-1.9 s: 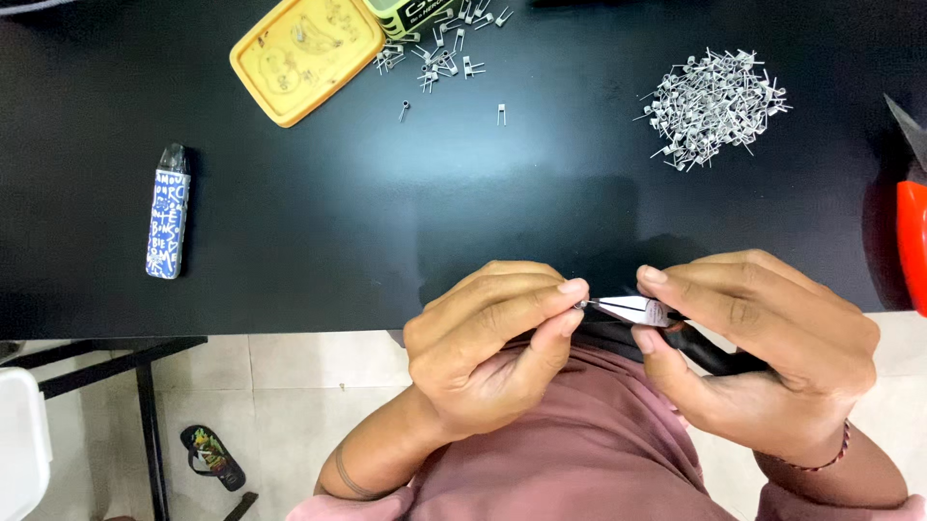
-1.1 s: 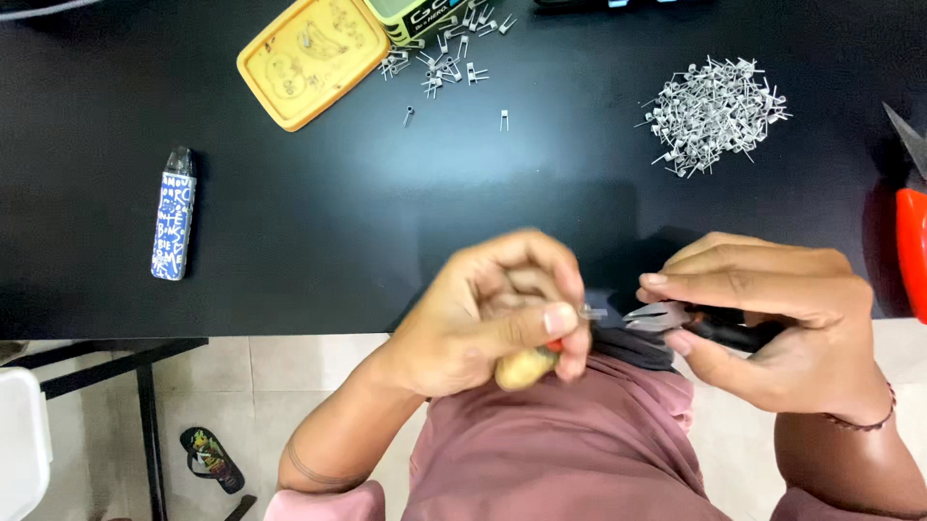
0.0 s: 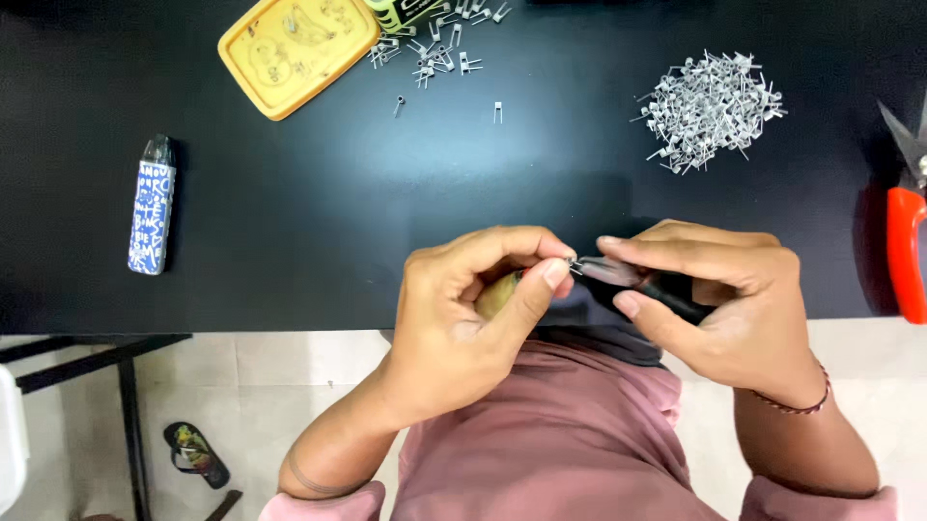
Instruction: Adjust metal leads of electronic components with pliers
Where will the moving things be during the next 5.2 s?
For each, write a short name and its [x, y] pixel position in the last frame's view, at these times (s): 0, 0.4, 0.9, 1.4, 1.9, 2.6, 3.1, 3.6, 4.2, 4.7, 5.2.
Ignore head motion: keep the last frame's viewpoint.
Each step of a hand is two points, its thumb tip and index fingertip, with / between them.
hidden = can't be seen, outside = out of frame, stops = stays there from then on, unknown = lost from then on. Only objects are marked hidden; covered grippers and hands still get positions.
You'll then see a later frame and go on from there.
black-handled pliers: [643, 278] [639, 246] [641, 261] [630, 313] [619, 304] [616, 306] [620, 308] [614, 258] [600, 245] stops
red-handled snips: [913, 195] [913, 195] [913, 195] [913, 195] [913, 195] [913, 195] [913, 195] [913, 195] outside [788, 381] [600, 392]
wooden-handled rod tool with red collar: [500, 294] [497, 294] [481, 303] [468, 302] [471, 295] [474, 292] [479, 294] [464, 291] [465, 315] [483, 329] [483, 327]
small two-lead metal coil: [574, 265] [575, 262] [588, 291] [555, 296] [552, 278] [556, 273] [567, 281] [548, 274] [495, 292] [523, 294] [521, 293]
left hand: [560, 266]/[567, 261] [559, 262]/[569, 261] [571, 290]/[584, 277] [542, 288]/[548, 281] [536, 273]/[545, 267] [539, 266]/[543, 263] [550, 274]/[558, 268] [528, 267]/[542, 259] [481, 296]/[477, 287] [507, 305]/[502, 297] [502, 302]/[501, 293]
right hand: [612, 291]/[604, 246] [593, 268]/[602, 234] [598, 298]/[601, 262] [617, 301]/[625, 279] [615, 290]/[615, 272] [608, 292]/[616, 270] [620, 292]/[621, 273] [603, 269]/[610, 226] [883, 191]/outside [728, 409]/[636, 304] [580, 390]/[520, 324]

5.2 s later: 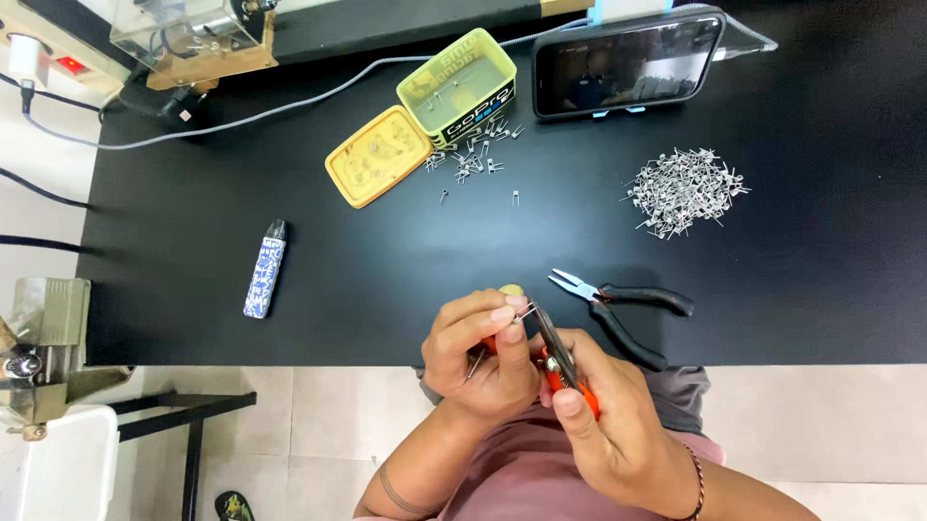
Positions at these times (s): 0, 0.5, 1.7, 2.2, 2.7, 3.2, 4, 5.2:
black-handled pliers: [603, 298] [603, 298] [603, 298] [606, 296] [702, 258] [693, 276] [648, 310] [603, 306]
red-handled snips: [563, 373] [565, 371] hidden [899, 239] stops
wooden-handled rod tool with red collar: [491, 342] [494, 342] [456, 309] [474, 292] [477, 299] [505, 301] [513, 313] [507, 285]
small two-lead metal coil: hidden hidden hidden hidden hidden hidden [557, 275] [532, 261]
left hand: [506, 324]/[504, 317] [512, 324]/[509, 317] [453, 269]/[456, 256] [503, 281]/[507, 249] [511, 289]/[512, 261] [518, 304]/[535, 259] [550, 296]/[559, 269] [516, 269]/[518, 262]

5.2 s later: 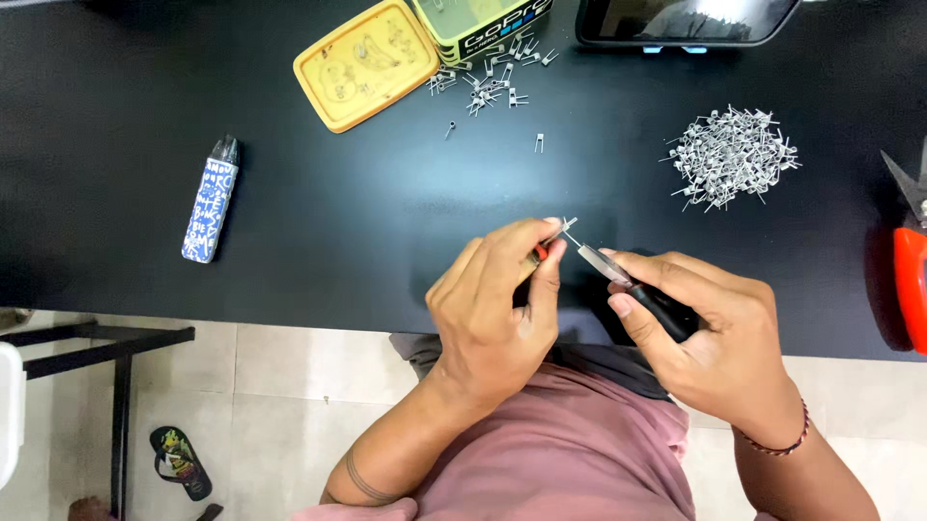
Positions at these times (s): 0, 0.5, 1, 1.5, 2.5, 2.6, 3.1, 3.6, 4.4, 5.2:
black-handled pliers: [632, 285] [637, 287] [648, 290] [646, 290] [636, 302] [635, 304] [633, 313] [674, 342] [669, 333] [655, 318]
wooden-handled rod tool with red collar: [537, 256] [511, 271] [533, 274] [528, 270] hidden hidden hidden hidden hidden [497, 307]
small two-lead metal coil: [565, 227] [571, 239] [588, 244] [592, 243] [581, 275] [581, 277] [573, 275] [587, 321] [586, 329] [556, 301]
left hand: [550, 237]/[556, 229] [554, 258]/[568, 237] [570, 261]/[582, 244] [554, 249]/[581, 248] [568, 276]/[592, 269] [567, 280]/[590, 273] [556, 270]/[565, 262] [576, 321]/[575, 307] [577, 329]/[566, 327] [543, 302]/[547, 293]
right hand: [614, 295]/[606, 256] [617, 294]/[610, 260] [628, 295]/[622, 264] [624, 289]/[617, 263] [617, 305]/[606, 279] [616, 308]/[606, 281] [620, 320]/[615, 280] [647, 338]/[660, 307] [633, 330]/[645, 303] [626, 327]/[631, 291]

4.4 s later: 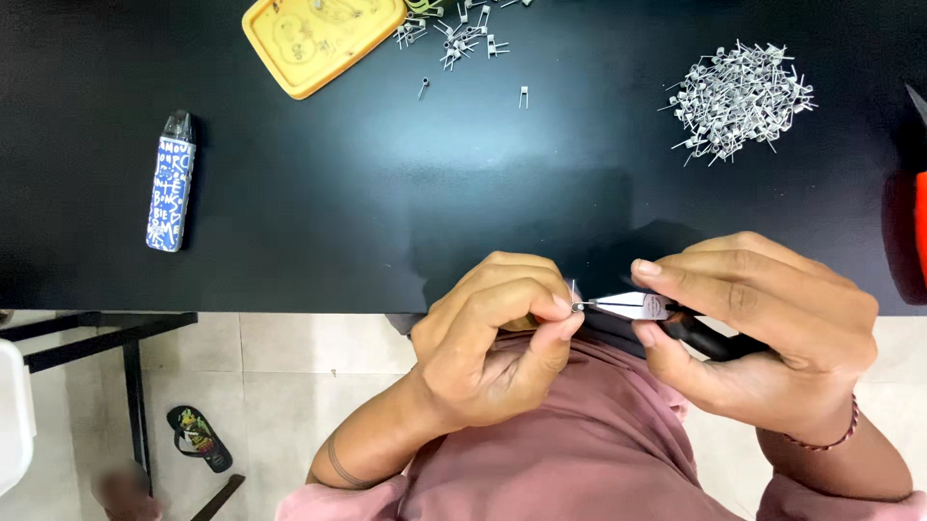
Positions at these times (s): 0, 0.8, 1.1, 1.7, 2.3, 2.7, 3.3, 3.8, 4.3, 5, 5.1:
black-handled pliers: [668, 308] [653, 292] [640, 300] [640, 291] [636, 305] [638, 306] [647, 260] [634, 261] [627, 319] [627, 314] [621, 313]
small two-lead metal coil: [578, 305] [543, 277] [546, 288] [546, 282] [551, 300] [553, 300] [561, 263] [580, 291] [536, 297] [543, 280] [547, 284]
left hand: [567, 308]/[554, 306] [529, 279]/[533, 269] [535, 284]/[541, 281] [533, 276]/[543, 271] [542, 293]/[547, 288] [541, 289]/[545, 288] [547, 266]/[552, 259] [565, 289]/[573, 273] [524, 288]/[528, 284] [529, 275]/[532, 271] [534, 280]/[537, 272]
right hand: [629, 302]/[643, 273] [622, 299]/[627, 259] [612, 297]/[620, 263] [610, 292]/[615, 255] [607, 301]/[619, 269] [611, 303]/[617, 271] [614, 279]/[612, 250] [589, 298]/[598, 263] [614, 309]/[614, 289] [621, 296]/[615, 284] [617, 296]/[608, 283]

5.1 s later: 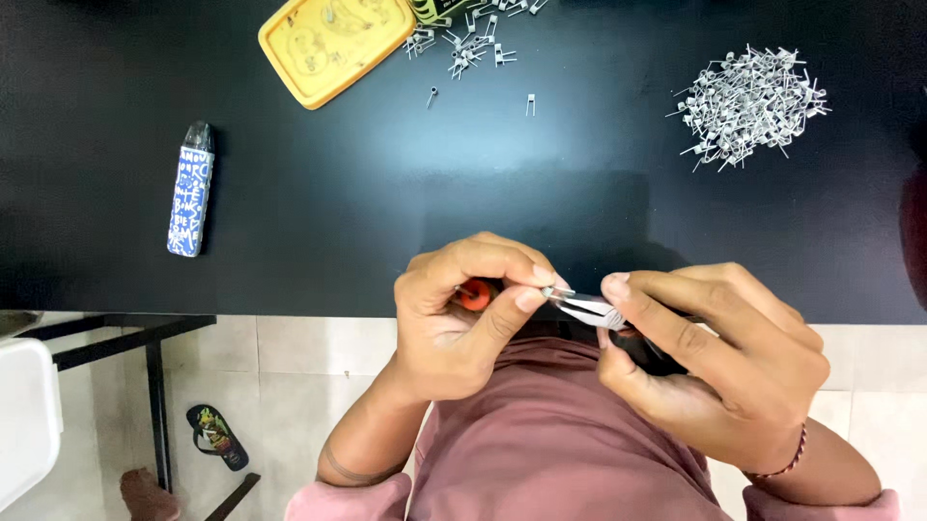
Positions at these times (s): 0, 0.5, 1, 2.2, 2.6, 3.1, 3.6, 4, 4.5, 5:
black-handled pliers: [624, 321] [623, 335] [624, 328] [621, 334] [638, 304] [654, 228] stops
red-handled snips: outside outside outside outside outside outside outside [561, 349] [554, 348] [556, 341]
wooden-handled rod tool with red collar: [474, 294] [476, 297] [487, 295] [488, 293] [483, 285] [451, 312] [459, 328] [454, 334] [455, 329] [455, 324]
small two-lead metal coil: [550, 292] [545, 297] [561, 296] [552, 291] [545, 278] [502, 287] [505, 296] [499, 303] [501, 300] [503, 294]
left hand: [537, 288]/[540, 281] [533, 290]/[541, 285] [546, 285]/[555, 283] [539, 281]/[549, 278] [533, 272]/[539, 269] [490, 285]/[485, 280] [494, 300]/[483, 292] [489, 308]/[483, 300] [489, 305]/[485, 296] [490, 297]/[486, 289]
right hand: [622, 304]/[612, 291] [613, 314]/[613, 296] [629, 308]/[616, 291] [620, 314]/[610, 299] [632, 293]/[637, 262] [886, 197]/outside outside/[907, 280] [582, 386]/[519, 333] [558, 378]/[514, 324] [559, 371]/[520, 327]

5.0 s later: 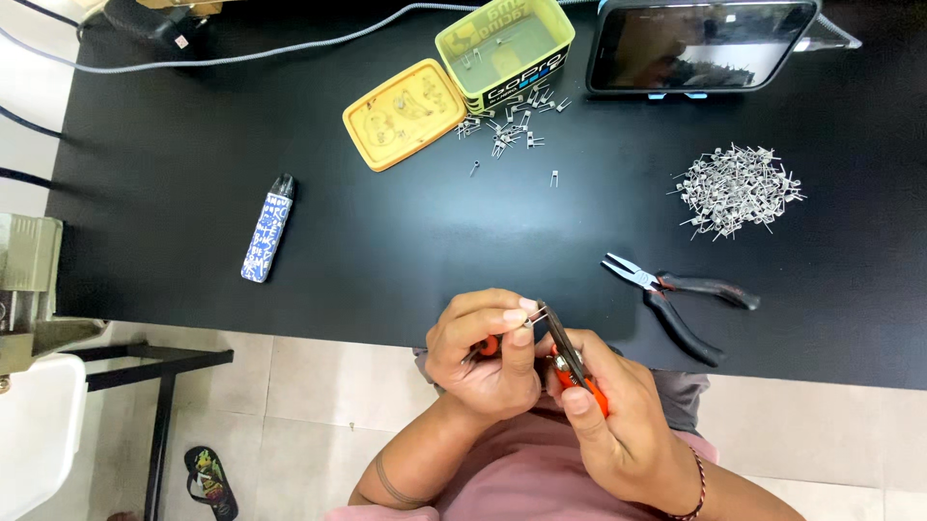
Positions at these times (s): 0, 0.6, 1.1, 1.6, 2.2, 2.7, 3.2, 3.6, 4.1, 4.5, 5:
black-handled pliers: [659, 287] [659, 287] [659, 287] [659, 287] [659, 287] [761, 257] [736, 291] [734, 296] [739, 345] [702, 365] [639, 345]
red-handled snips: [571, 373] [571, 369] [732, 377] outside outside stops
wooden-handled rod tool with red collar: [487, 346] [486, 343] [455, 278] [488, 264] [525, 249] [513, 283] [515, 286] [535, 317] [591, 400] [572, 348] [513, 352]
small two-lead metal coil: [529, 321] [528, 318] [521, 191] [515, 173] hidden hidden hidden hidden hidden hidden hidden
small two-lead metal coil: hidden hidden hidden hidden hidden hidden [686, 271] [692, 276] [665, 366] [615, 316] [570, 309]
left hand: [517, 325]/[513, 319] [519, 322]/[514, 316] [480, 254]/[447, 191] [502, 255]/[532, 220] [530, 250]/[558, 213] [543, 270]/[558, 255] [543, 273]/[558, 258] [548, 324]/[554, 250] [644, 405]/[645, 376] [601, 335]/[616, 301] [561, 331]/[569, 309]
right hand: [573, 392]/[539, 361] [575, 384]/[541, 360] [735, 418]/[679, 345] [880, 296]/outside [725, 330]/[743, 267] [759, 270]/[743, 220] [705, 278]/[711, 277] [696, 280]/[697, 280] [649, 377]/[687, 371] [626, 387]/[668, 332] [611, 361]/[610, 319]

